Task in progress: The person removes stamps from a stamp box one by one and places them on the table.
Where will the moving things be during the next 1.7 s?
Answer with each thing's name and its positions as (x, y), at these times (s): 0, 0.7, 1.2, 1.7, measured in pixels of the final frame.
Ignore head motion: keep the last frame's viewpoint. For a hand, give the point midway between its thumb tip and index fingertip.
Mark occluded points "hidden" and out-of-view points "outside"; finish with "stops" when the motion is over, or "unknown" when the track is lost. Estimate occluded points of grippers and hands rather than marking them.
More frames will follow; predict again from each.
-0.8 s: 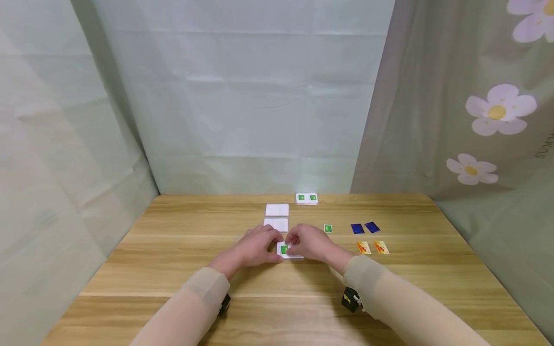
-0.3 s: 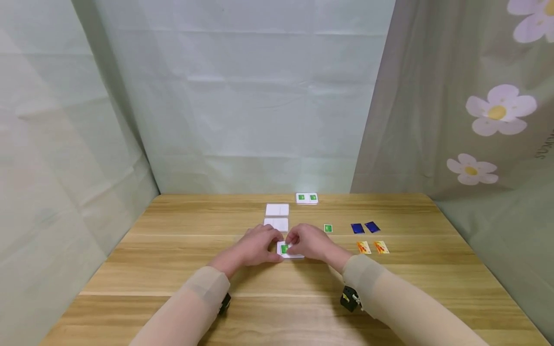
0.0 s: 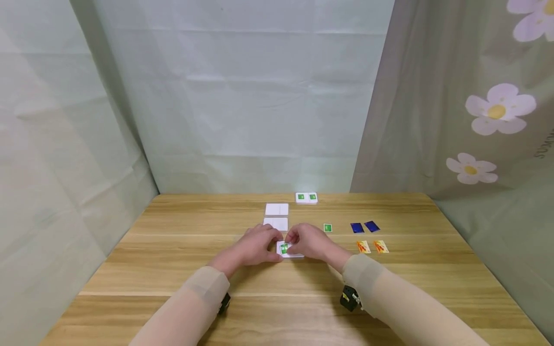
green stamp: (284, 249) (284, 248) (285, 248) (299, 235)
right hand: (278, 249) (278, 248) (279, 247) (291, 236)

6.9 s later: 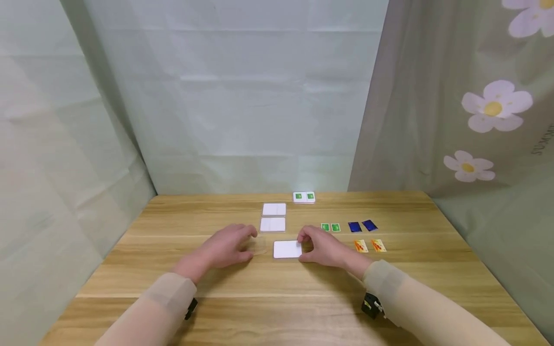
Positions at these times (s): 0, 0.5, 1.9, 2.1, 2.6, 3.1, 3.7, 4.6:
white stamp box: (287, 250) (288, 250) (290, 250) (290, 251) (289, 250) (274, 252) (262, 251) (241, 242)
clear plastic lid: (255, 245) (279, 247) (290, 249) (290, 249) (289, 249) (274, 251) (262, 250) (241, 241)
left hand: (245, 246) (265, 249) (278, 253) (279, 253) (278, 254) (263, 255) (249, 259) (231, 256)
right hand: (289, 252) (290, 251) (291, 252) (292, 252) (289, 253) (281, 254) (268, 258) (276, 237)

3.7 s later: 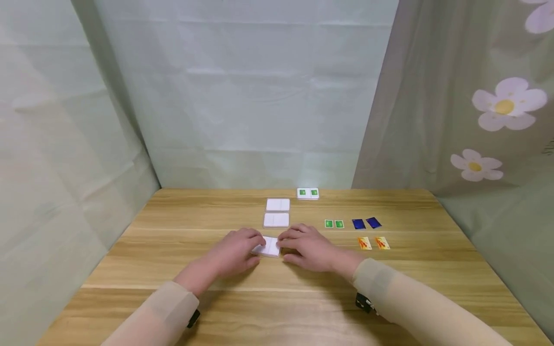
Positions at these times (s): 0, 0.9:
white stamp box: (266, 246) (245, 237)
clear plastic lid: (266, 245) (245, 236)
left hand: (252, 254) (234, 251)
right hand: (271, 253) (280, 233)

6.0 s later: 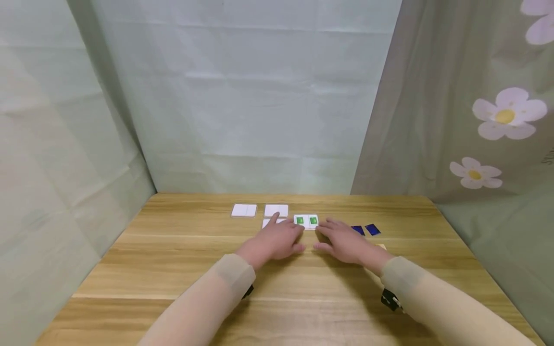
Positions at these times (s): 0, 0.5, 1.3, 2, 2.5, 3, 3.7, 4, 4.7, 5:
white stamp box: hidden (308, 232) (304, 247) (299, 253) stops
clear plastic lid: hidden (308, 231) (304, 246) (299, 252) stops
green stamp: hidden (315, 231) (312, 246) (307, 251) stops

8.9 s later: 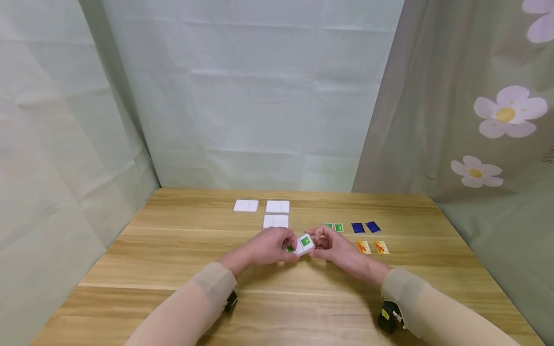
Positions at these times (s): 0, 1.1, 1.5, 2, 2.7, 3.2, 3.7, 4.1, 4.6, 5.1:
clear plastic lid: (299, 244) (300, 250) (297, 248) (275, 248) (245, 246) (238, 246) stops
green stamp: (305, 241) (309, 252) (308, 253) (308, 253) stops
left hand: (287, 255) (287, 259) (283, 257) (261, 255) (231, 251) (252, 249) (278, 253) (281, 258) stops
right hand: (303, 247) (301, 255) (300, 254) stops

